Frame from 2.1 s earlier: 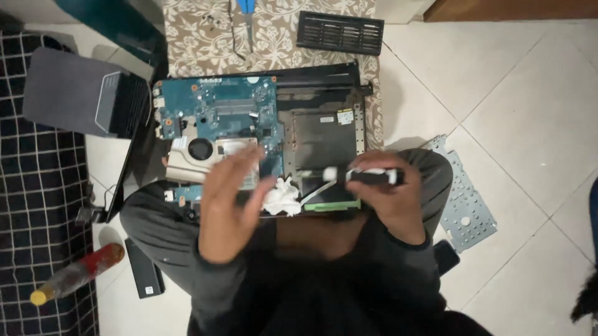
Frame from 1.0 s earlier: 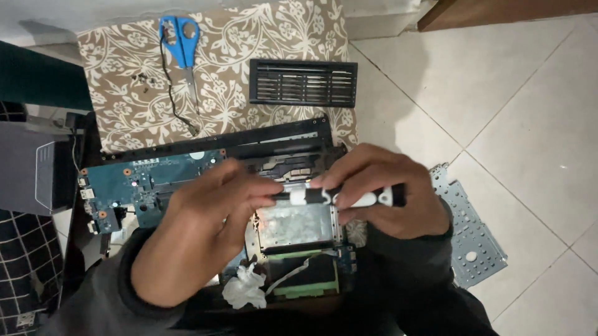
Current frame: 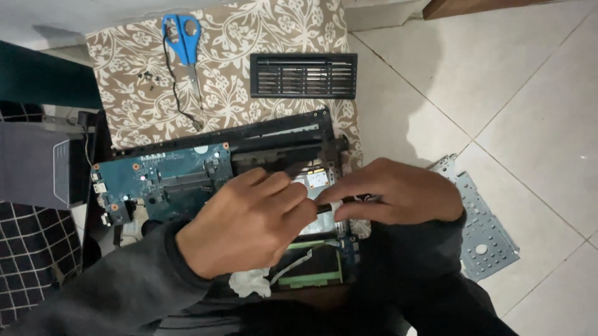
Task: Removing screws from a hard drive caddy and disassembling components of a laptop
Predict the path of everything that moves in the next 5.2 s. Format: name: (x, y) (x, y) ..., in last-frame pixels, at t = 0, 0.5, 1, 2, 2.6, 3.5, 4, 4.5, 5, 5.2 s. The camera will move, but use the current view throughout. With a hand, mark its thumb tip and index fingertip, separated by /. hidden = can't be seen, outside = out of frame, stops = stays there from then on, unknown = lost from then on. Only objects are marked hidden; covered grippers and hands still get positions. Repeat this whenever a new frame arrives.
black and white screwdriver: (360, 202) (359, 216) (375, 75) (421, 125) (433, 164) (443, 176) (435, 178) (422, 180) stops
black screwdriver bit case: (303, 76) (303, 76) (303, 76) (331, 134) (336, 182) (340, 196) (334, 195) (321, 192) stops
small metal screwdriver bit: hidden hidden hidden (230, 132) (227, 229) (272, 217) hidden hidden hidden hidden
left hand: (299, 214)/(301, 208) (286, 241)/(280, 251) (245, 155)/(254, 142) (232, 150)/(228, 127) (234, 238)/(194, 239) (271, 232)/(261, 223) (262, 229)/(247, 231) (247, 224)/(229, 229) (250, 232)/(229, 241) (250, 233)/(230, 242)
right hand: (343, 222)/(324, 203) (345, 228)/(337, 219) (329, 99)/(359, 43) (373, 163)/(388, 98) (380, 207)/(395, 136) (384, 218)/(409, 148) (378, 217)/(403, 149) (366, 217)/(391, 151) (366, 215)/(395, 152) (368, 216)/(397, 152)

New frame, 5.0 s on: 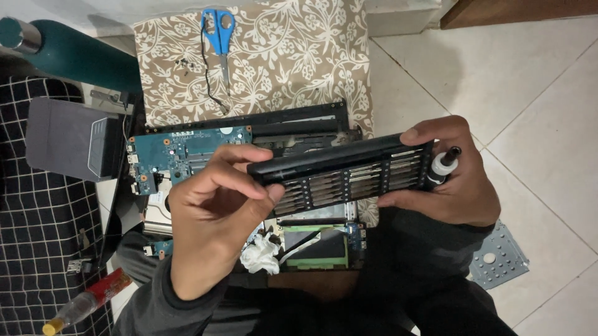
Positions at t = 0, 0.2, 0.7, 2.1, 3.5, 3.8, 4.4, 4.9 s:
black and white screwdriver: (442, 167) (443, 167) (441, 172) (441, 173) (454, 174) (452, 172) (452, 173) (458, 176)
black screwdriver bit case: (343, 175) (344, 176) (343, 178) (354, 183) (363, 190) (361, 187) (362, 188) (366, 189)
left hand: (275, 201)/(259, 203) (276, 201)/(259, 203) (327, 219)/(328, 182) (282, 191)/(279, 194) (309, 189)/(339, 179) (311, 185)/(337, 169) (314, 184)/(334, 169) (320, 184)/(333, 170)
right hand: (384, 202)/(416, 138) (386, 202)/(418, 138) (387, 207)/(411, 142) (388, 215)/(404, 146) (399, 222)/(416, 150) (396, 218)/(414, 146) (396, 221)/(413, 149) (400, 221)/(421, 150)

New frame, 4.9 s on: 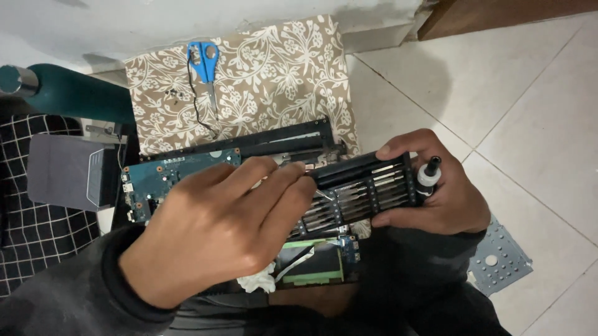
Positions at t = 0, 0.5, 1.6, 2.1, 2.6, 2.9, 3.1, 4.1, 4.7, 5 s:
black and white screwdriver: (428, 176) (427, 179) (425, 188) (418, 189) (403, 190) (397, 192) (396, 193) (396, 197) (389, 201) (390, 201)
black screwdriver bit case: (344, 195) (341, 185) (337, 183) (333, 183) (325, 186) (323, 188) (325, 188) (327, 191) (331, 194) (333, 200)
small metal screwdriver bit: (323, 195) (318, 186) (304, 182) (307, 183) hidden hidden hidden hidden hidden hidden
left hand: (290, 191)/(300, 176) (282, 196)/(288, 176) (275, 211)/(281, 187) (286, 207)/(280, 192) (289, 224)/(317, 192) (287, 218)/(319, 188) (289, 217)/(323, 190) (287, 216)/(320, 192) (314, 213)/(343, 202) (316, 213)/(346, 191)
right hand: (380, 224)/(391, 154) (375, 218)/(391, 151) (362, 221)/(392, 156) (358, 219)/(391, 158) (349, 224)/(372, 159) (346, 227)/(367, 165) (345, 228)/(365, 169) (346, 232)/(366, 171) (354, 232)/(354, 176) (344, 240)/(353, 180)

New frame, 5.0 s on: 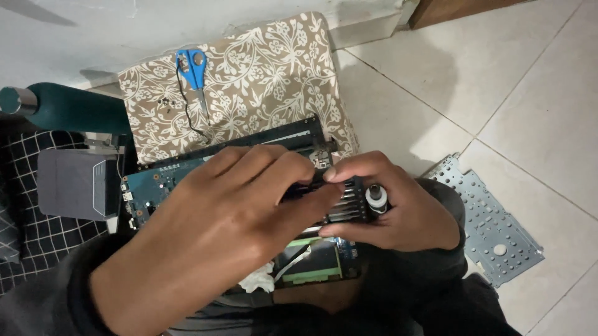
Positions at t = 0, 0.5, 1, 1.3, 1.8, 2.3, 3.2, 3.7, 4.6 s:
black and white screwdriver: (376, 198) (382, 195) (378, 192) (379, 193) (384, 190) (396, 190) (399, 195) (380, 190) (378, 196)
black screwdriver bit case: (318, 200) (316, 199) (322, 197) (323, 197) (334, 196) (346, 197) (342, 205) (318, 201) (329, 203)
left hand: (295, 214)/(324, 190) (286, 225)/(311, 210) (280, 209)/(270, 203) (279, 207)/(285, 198) (259, 215)/(278, 195) (270, 209)/(284, 195) (286, 237)/(301, 223) (279, 216)/(290, 203) (252, 210)/(252, 223)
right hand: (332, 239)/(337, 178) (337, 236)/(345, 174) (336, 235)/(342, 172) (336, 234)/(341, 171) (341, 238)/(347, 167) (351, 239)/(358, 166) (356, 245)/(359, 173) (339, 241)/(338, 169) (340, 247)/(334, 173)

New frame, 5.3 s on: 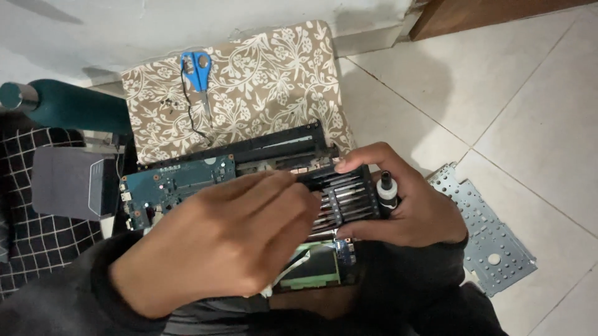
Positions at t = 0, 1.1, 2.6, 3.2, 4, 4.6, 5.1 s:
black and white screwdriver: (387, 190) (354, 96) outside outside outside (354, 317) (327, 325)
black screwdriver bit case: (323, 201) (301, 100) (276, 77) stops
hard drive in caddy: hidden (188, 243) (188, 243) (188, 243) (188, 243) (194, 210) (159, 321)
small metal screwdriver bit: hidden (137, 185) outside outside outside (303, 322) (265, 326)
left hand: (294, 214)/(297, 206) (135, 195)/(128, 178) outside outside (172, 294)/(163, 279) (222, 225)/(166, 210) outside/(173, 309)
right hand: (346, 240)/(345, 168) (326, 123)/(331, 77) outside outside outside (359, 319)/(367, 295) outside/(343, 327)

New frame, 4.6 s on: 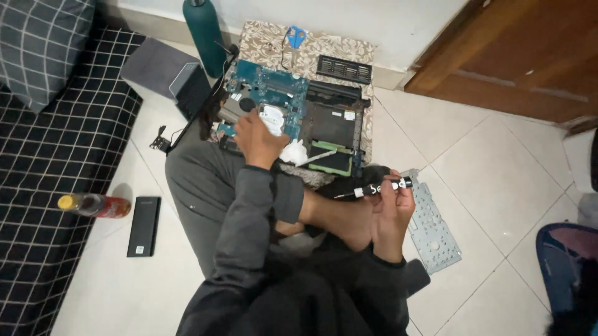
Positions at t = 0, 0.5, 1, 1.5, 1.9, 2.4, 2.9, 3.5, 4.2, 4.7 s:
black and white screwdriver: (381, 188) (374, 168) (338, 178) (342, 184) (342, 189) (343, 191) (337, 187) (342, 167) (339, 164) (337, 171)
hard drive in caddy: (271, 119) (262, 143) (278, 148) (281, 155) (278, 156) (282, 162) (288, 168) (280, 159) (278, 163) (278, 171)
small metal screwdriver bit: (339, 196) (326, 174) (310, 148) (311, 156) (311, 161) (310, 161) (308, 162) (306, 143) (303, 147) (305, 156)
left hand: (285, 137)/(253, 112) (287, 157)/(278, 135) (297, 151)/(296, 129) (304, 157)/(305, 135) (304, 154)/(305, 139) (305, 157)/(296, 138) (309, 161)/(307, 138) (301, 151)/(300, 131) (297, 149)/(295, 135) (299, 155)/(297, 141)
right hand: (387, 182)/(393, 173) (375, 176)/(384, 171) (332, 187)/(331, 164) (335, 192)/(334, 171) (337, 198)/(336, 178) (334, 199)/(335, 177) (347, 185)/(329, 176) (328, 175)/(334, 150) (340, 164)/(338, 165) (337, 173)/(336, 173)

